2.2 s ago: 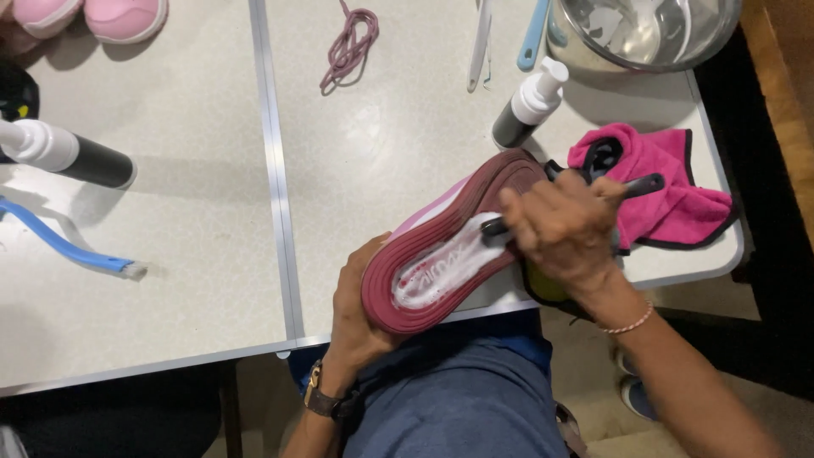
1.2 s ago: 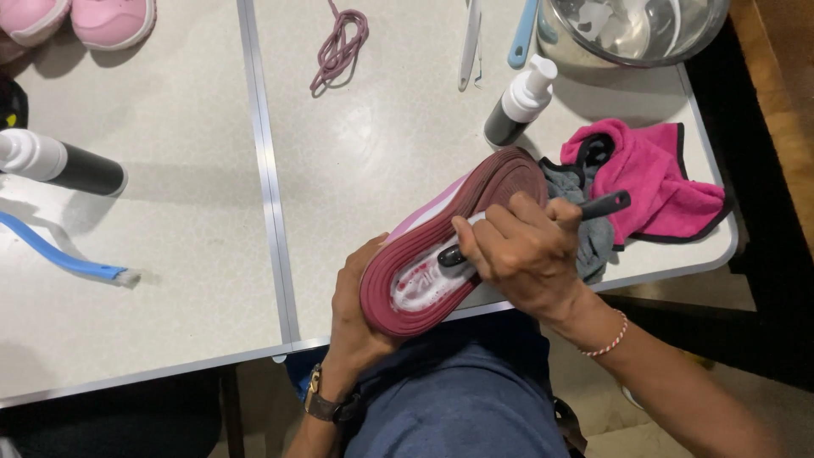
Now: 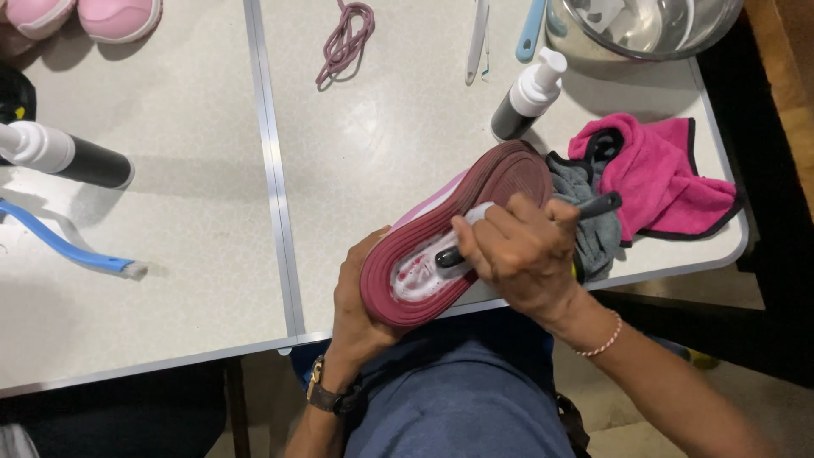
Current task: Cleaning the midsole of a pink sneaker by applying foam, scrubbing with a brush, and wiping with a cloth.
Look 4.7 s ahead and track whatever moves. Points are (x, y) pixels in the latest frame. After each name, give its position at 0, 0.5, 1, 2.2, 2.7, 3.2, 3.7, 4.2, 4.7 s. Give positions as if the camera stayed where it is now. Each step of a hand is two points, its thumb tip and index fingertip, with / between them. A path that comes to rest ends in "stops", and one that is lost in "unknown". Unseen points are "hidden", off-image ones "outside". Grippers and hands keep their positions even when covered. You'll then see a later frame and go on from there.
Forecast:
pink sneaker with maroon sole: (452, 235) (438, 242) (437, 243) (436, 244) (427, 245) (425, 249) (425, 246) (433, 239) (431, 234)
black scrubbing brush: (528, 229) (528, 214) (507, 229) (567, 184) (524, 246) (521, 238) (527, 220) (495, 218) (521, 199)
left hand: (431, 308)/(385, 236) (419, 312)/(371, 235) (419, 317)/(374, 230) (412, 312)/(347, 234) (399, 321)/(338, 236) (409, 328)/(337, 232) (410, 316)/(343, 234) (413, 310)/(344, 238) (414, 306)/(346, 235)
right hand: (457, 218)/(489, 248) (451, 203)/(487, 232) (504, 232)/(495, 222) (551, 193)/(552, 171) (512, 263)/(500, 234) (496, 239)/(519, 224) (486, 223)/(514, 215) (449, 228)/(484, 214) (465, 213)/(501, 204)

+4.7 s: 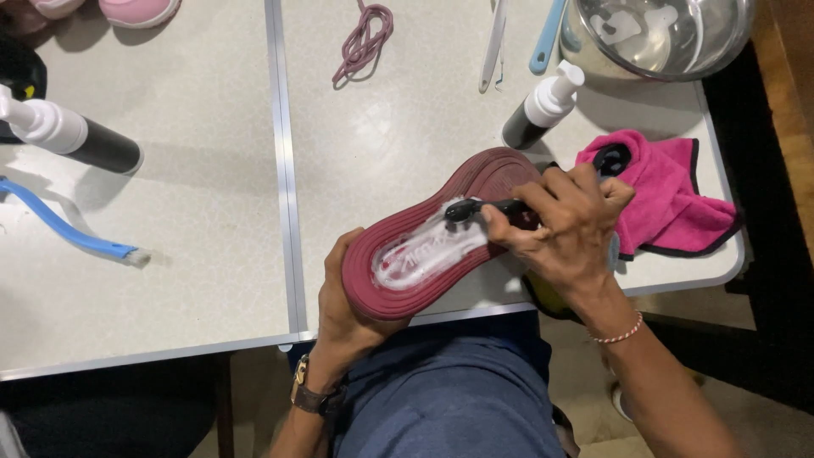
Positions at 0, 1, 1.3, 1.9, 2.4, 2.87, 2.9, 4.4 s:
pink sneaker with maroon sole: (440, 235) (446, 239) (454, 239) stops
black scrubbing brush: (533, 205) (495, 230) (535, 230) (526, 235) (533, 235) (517, 249) (517, 249) (572, 253)
left hand: (420, 305)/(356, 232) (427, 306)/(367, 229) (435, 310)/(377, 230) (428, 306)/(374, 224) (435, 308)/(381, 229) (436, 307)/(383, 227) (435, 309)/(382, 228) (420, 301)/(366, 218)
right hand: (477, 215)/(512, 208) (452, 237)/(489, 228) (494, 237)/(534, 230) (480, 239)/(526, 238) (484, 241)/(531, 242) (471, 252)/(522, 254) (473, 252)/(523, 253) (511, 252)/(573, 254)

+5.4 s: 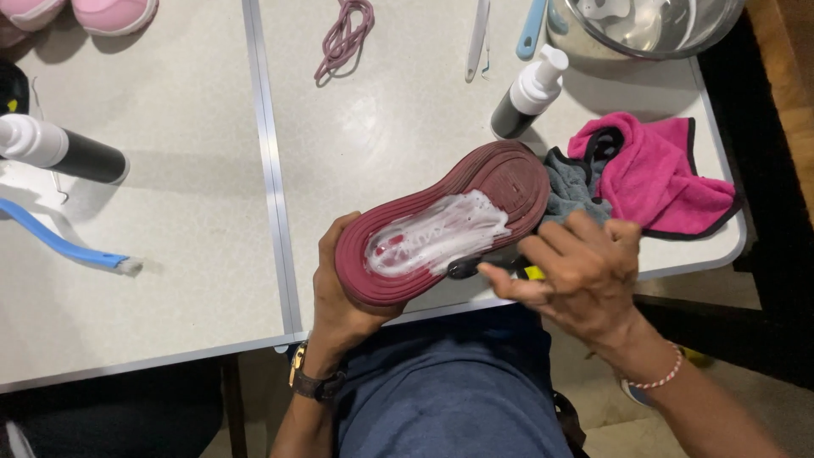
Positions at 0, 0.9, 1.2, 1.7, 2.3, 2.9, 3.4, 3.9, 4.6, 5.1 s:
pink sneaker with maroon sole: (441, 229) (442, 238) (447, 241) (448, 236) (450, 237) (453, 236) (448, 236) (451, 238) (459, 235) (460, 238)
black scrubbing brush: (539, 260) (580, 244) (550, 208) (543, 205) (542, 216) (502, 230) (536, 204) (557, 191) (563, 209) (589, 179)
left hand: (409, 297)/(349, 213) (413, 314)/(357, 229) (423, 320)/(369, 243) (423, 321)/(367, 238) (429, 318)/(373, 239) (432, 313)/(377, 241) (426, 317)/(372, 239) (432, 318)/(378, 240) (432, 309)/(390, 247) (431, 310)/(395, 252)
right hand: (485, 262)/(545, 265) (522, 239)/(577, 246) (502, 213)/(551, 219) (489, 211)/(545, 219) (477, 224)/(536, 234) (442, 244)/(504, 246) (480, 217)/(530, 215) (494, 205)/(551, 207) (494, 216)/(562, 228) (513, 201)/(579, 210)

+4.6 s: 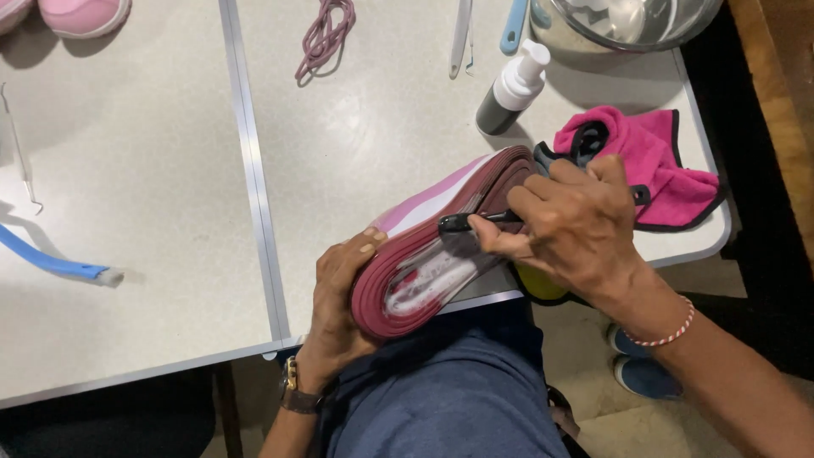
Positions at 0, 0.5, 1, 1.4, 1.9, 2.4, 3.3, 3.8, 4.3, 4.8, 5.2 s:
black scrubbing brush: (544, 210) (570, 180) (553, 202) (559, 182) (540, 204) (565, 176) (567, 181) (550, 200) (549, 227) (530, 250) (528, 249)
left hand: (418, 316)/(371, 255) (416, 316)/(377, 260) (416, 320)/(378, 262) (417, 319)/(379, 262) (413, 320)/(385, 272) (423, 323)/(394, 278) (421, 323)/(394, 278) (419, 324)/(392, 276) (426, 317)/(382, 264) (430, 316)/(376, 256) (427, 312)/(373, 250)
right hand: (477, 219)/(545, 229) (495, 204)/(561, 210) (477, 222)/(547, 223) (484, 210)/(545, 193) (479, 227)/(547, 215) (494, 219)/(560, 205) (496, 220)/(562, 208) (483, 232)/(546, 216) (495, 218)/(539, 242) (488, 232)/(531, 266) (478, 229)/(527, 262)

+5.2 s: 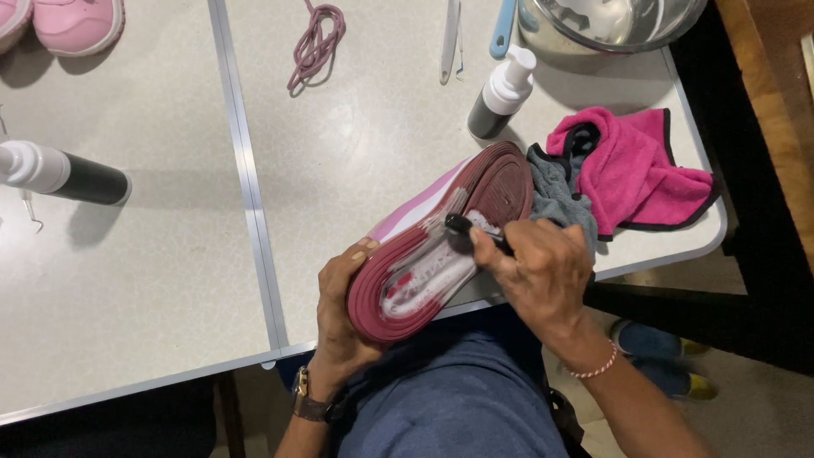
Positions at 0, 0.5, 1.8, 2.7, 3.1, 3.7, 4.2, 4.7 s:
pink sneaker with maroon sole: (440, 240) (440, 242) (428, 243) (421, 257) (424, 256) (428, 259) stops
black scrubbing brush: (520, 251) (529, 236) (525, 198) (523, 181) (515, 180) (532, 158) (509, 174) (529, 153)
left hand: (421, 315)/(364, 255) (421, 314)/(363, 254) (402, 318)/(345, 241) (392, 325)/(338, 235) (395, 326)/(341, 235) (401, 333)/(344, 242) (399, 331)/(346, 243) (403, 328)/(353, 246)
right hand: (470, 232)/(520, 263) (477, 220)/(531, 254) (478, 196)/(522, 206) (480, 176)/(508, 192) (471, 175)/(498, 190) (480, 161)/(510, 177) (462, 174)/(494, 185) (473, 167)/(512, 178)

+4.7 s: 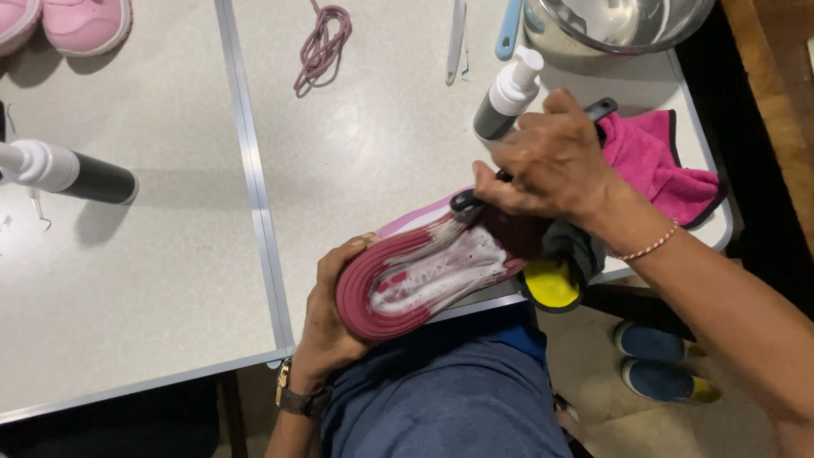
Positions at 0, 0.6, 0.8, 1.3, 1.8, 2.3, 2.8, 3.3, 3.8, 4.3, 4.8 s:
black scrubbing brush: (534, 154) (498, 172) (512, 161) (514, 159) (560, 181) (538, 200) (535, 192) (528, 188) (545, 168) (552, 159) (531, 173)
left hand: (410, 329)/(360, 247) (411, 327)/(368, 253) (416, 325)/(374, 253) (412, 333)/(371, 256) (410, 329)/(356, 241) (409, 318)/(352, 228) (404, 315)/(342, 225) (401, 314)/(340, 224) (401, 318)/(343, 226) (405, 316)/(347, 230) (409, 317)/(348, 228)
right hand: (479, 169)/(518, 179) (453, 182)/(490, 187) (459, 181)/(501, 186) (462, 184)/(520, 189) (497, 186)/(537, 201) (481, 197)/(525, 205) (472, 192)/(515, 196) (468, 192)/(509, 192) (483, 183)/(522, 186) (488, 181)/(533, 192) (470, 185)/(510, 202)

